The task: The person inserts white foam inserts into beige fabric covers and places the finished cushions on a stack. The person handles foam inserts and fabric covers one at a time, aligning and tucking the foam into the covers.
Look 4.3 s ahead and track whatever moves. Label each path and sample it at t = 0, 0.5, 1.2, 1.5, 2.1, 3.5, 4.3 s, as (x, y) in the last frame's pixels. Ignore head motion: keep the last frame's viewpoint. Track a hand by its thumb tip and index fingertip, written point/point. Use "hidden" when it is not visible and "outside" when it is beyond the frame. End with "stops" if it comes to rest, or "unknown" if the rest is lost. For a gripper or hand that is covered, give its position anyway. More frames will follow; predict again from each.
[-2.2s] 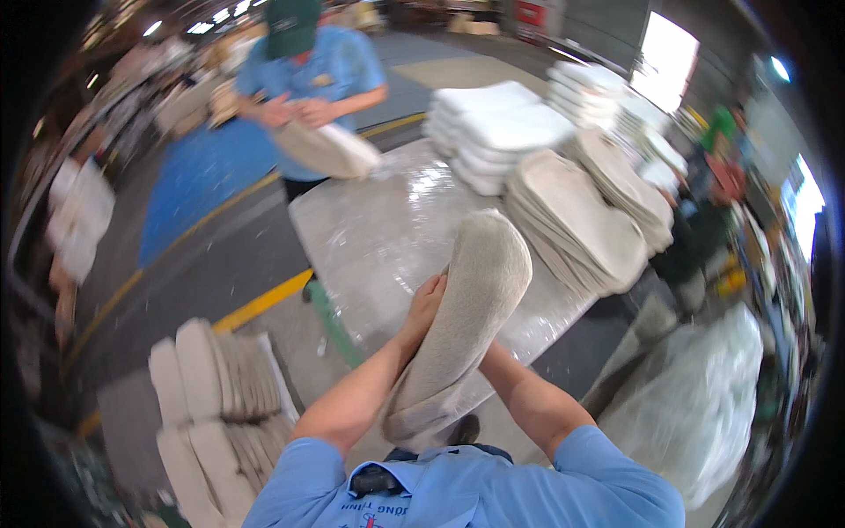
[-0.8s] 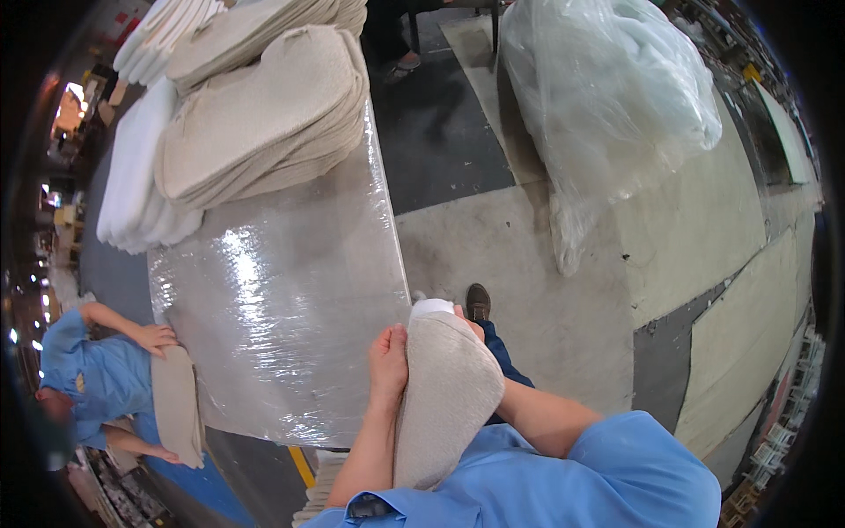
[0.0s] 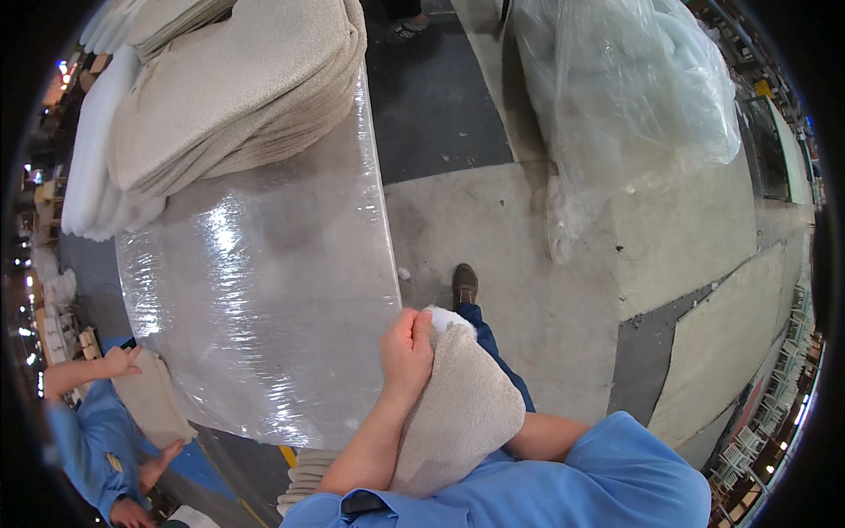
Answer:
beige fabric cushion cover with white foam insert: (453, 412) (440, 412) (447, 429) (459, 430) (458, 404) (467, 435) (474, 428)
left hand: (427, 311)/(423, 327) (421, 335)/(418, 339) (425, 369)/(424, 362) (438, 359)/(435, 357) (437, 315)/(433, 319) (458, 350)/(449, 349) (475, 349)/(469, 349)
right hand: (437, 347)/(430, 358) (443, 319)/(442, 321) (450, 342)/(449, 337) (461, 345)/(462, 340) (452, 307)/(460, 311) (480, 347)/(483, 342) (491, 342)/(495, 344)

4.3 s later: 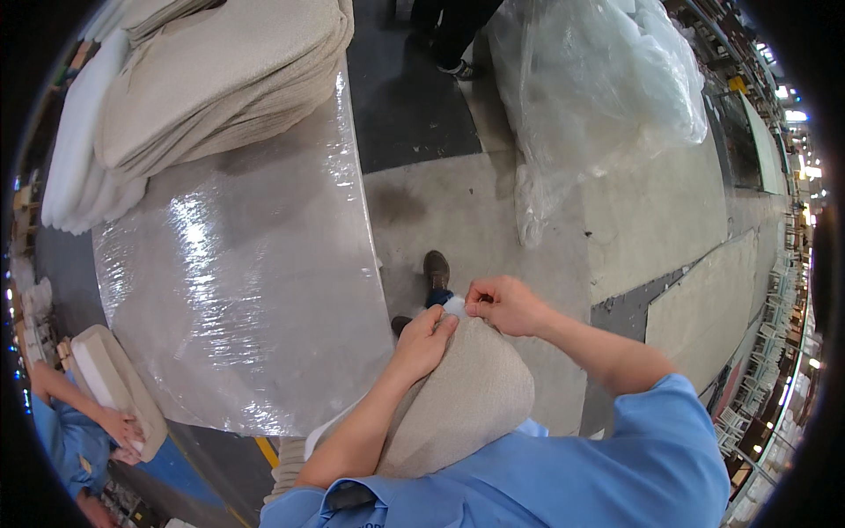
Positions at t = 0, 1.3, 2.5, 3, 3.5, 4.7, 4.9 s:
beige fabric cushion cover with white foam insert: (458, 399) (453, 408) (439, 406) (410, 386) (407, 386) (371, 428) (353, 436)
left hand: (455, 320)/(448, 322) (459, 324)/(449, 335) (436, 341)/(418, 344) (364, 354)/(356, 360) (364, 369)/(355, 372) (314, 421)/(319, 415) (321, 438)/(327, 431)
right hand: (470, 312)/(474, 314) (470, 319)/(473, 323) (466, 312)/(467, 316) (443, 290)/(443, 296) (455, 340)/(435, 331) (416, 432)/(358, 414) (389, 417)/(354, 398)

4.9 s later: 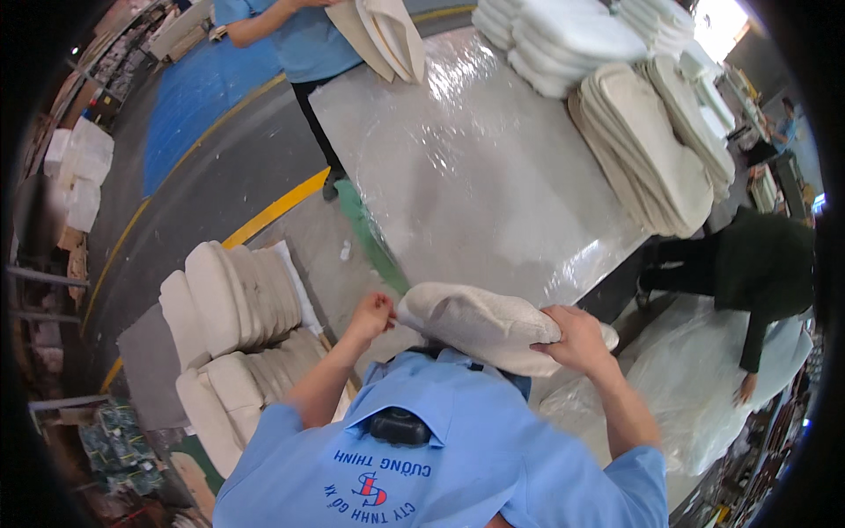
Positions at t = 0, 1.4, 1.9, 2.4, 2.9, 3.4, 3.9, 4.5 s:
beige fabric cushion cover with white foam insert: (486, 327) (492, 351) (518, 365) (512, 360) (510, 358) (502, 346) (500, 368) (487, 378)
left hand: (400, 298)/(401, 302) (515, 329)/(512, 326) (565, 367)/(556, 371) (546, 380)/(539, 376) (532, 385)/(531, 372) (531, 381)/(527, 376) (533, 388)/(526, 390) (537, 372)/(531, 374)
right hand: (536, 347)/(544, 316) (464, 382)/(453, 355) (522, 382)/(523, 378) (533, 379)/(530, 376) (536, 382)/(532, 379) (505, 365)/(505, 359) (515, 378)/(519, 369) (525, 374)/(522, 366)

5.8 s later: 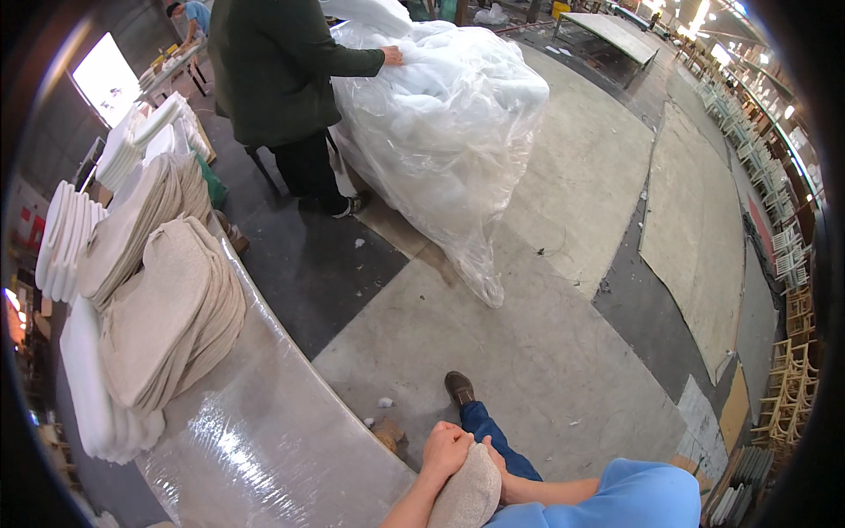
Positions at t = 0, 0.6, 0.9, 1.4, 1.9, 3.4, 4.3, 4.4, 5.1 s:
beige fabric cushion cover with white foam insert: (467, 494) (468, 498) (469, 492) (469, 489) (451, 504) (430, 507) (461, 510) (469, 511) (481, 507)
left hand: (473, 436)/(467, 438) (470, 438)/(465, 441) (464, 430)/(461, 433) (436, 412)/(439, 419) (437, 418)/(441, 430) (461, 444)/(451, 444) (463, 438)/(459, 450) (463, 438)/(458, 451) (452, 442)/(450, 452)
right hand: (488, 433)/(467, 448) (475, 424)/(455, 436) (462, 416)/(455, 431) (459, 417)/(456, 432) (466, 420)/(449, 439) (468, 424)/(452, 435) (464, 423)/(456, 442) (462, 424)/(459, 443) (439, 431)/(436, 448)

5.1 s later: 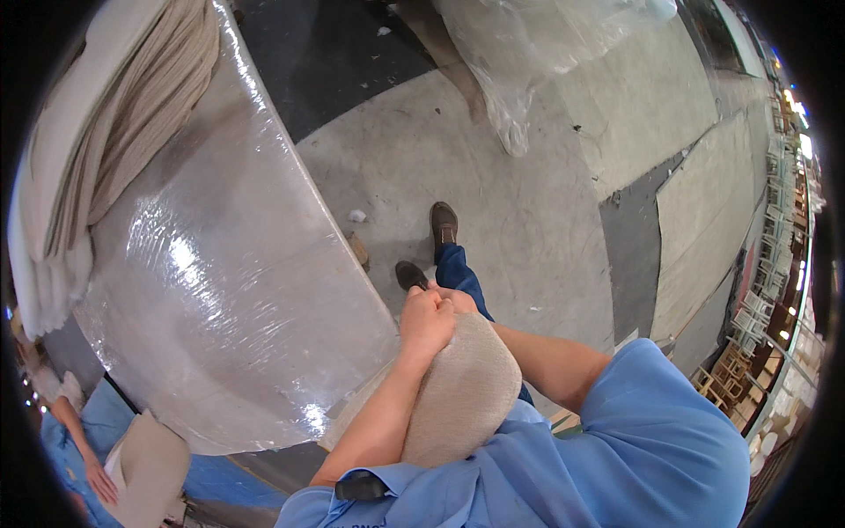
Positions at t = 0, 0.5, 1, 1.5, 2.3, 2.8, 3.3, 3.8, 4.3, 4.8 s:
beige fabric cushion cover with white foam insert: (459, 392) (426, 392) (449, 396) (441, 387) (439, 386) (423, 382) (392, 431) (299, 359) (383, 368) (386, 351)
left hand: (449, 302)/(441, 312) (450, 297)/(436, 316) (462, 297)/(450, 318) (443, 284)/(434, 299) (431, 299)/(421, 302) (395, 362)/(385, 340) (315, 469)/(314, 446) (257, 366)/(265, 317) (381, 350)/(403, 337) (364, 334)/(345, 326)
right hand: (431, 279)/(422, 300) (477, 290)/(448, 305) (445, 290)/(435, 299) (439, 273)/(422, 290) (440, 294)/(442, 300) (446, 291)/(444, 294) (472, 439)/(428, 425) (417, 449)/(392, 398) (444, 337)/(423, 331) (413, 324)/(398, 310)

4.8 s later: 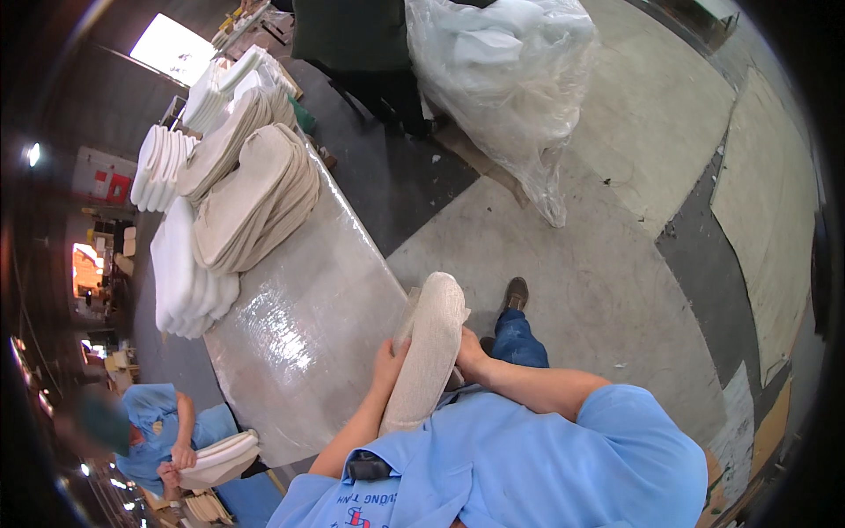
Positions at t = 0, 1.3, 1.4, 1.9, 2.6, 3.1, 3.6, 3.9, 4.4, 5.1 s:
beige fabric cushion cover with white foam insert: (426, 354) (427, 331) (430, 329) (433, 339) (441, 353) (458, 338) (451, 372) (462, 375) (470, 375) (460, 362)
left hand: (409, 337)/(402, 340) (394, 317)/(398, 327) (391, 322)/(394, 334) (397, 325)/(397, 338) (409, 332)/(411, 342) (412, 303)/(413, 316) (422, 313)/(424, 327) (426, 310)/(427, 324) (446, 299)/(442, 312) (447, 302)/(445, 311)
right hand: (439, 325)/(434, 323) (452, 291)/(448, 299) (451, 303)/(448, 311) (444, 308)/(443, 318) (452, 329)/(444, 337) (456, 291)/(438, 303) (468, 306)/(454, 322) (467, 326)/(456, 341) (464, 343)/(457, 353) (460, 306)/(463, 313)

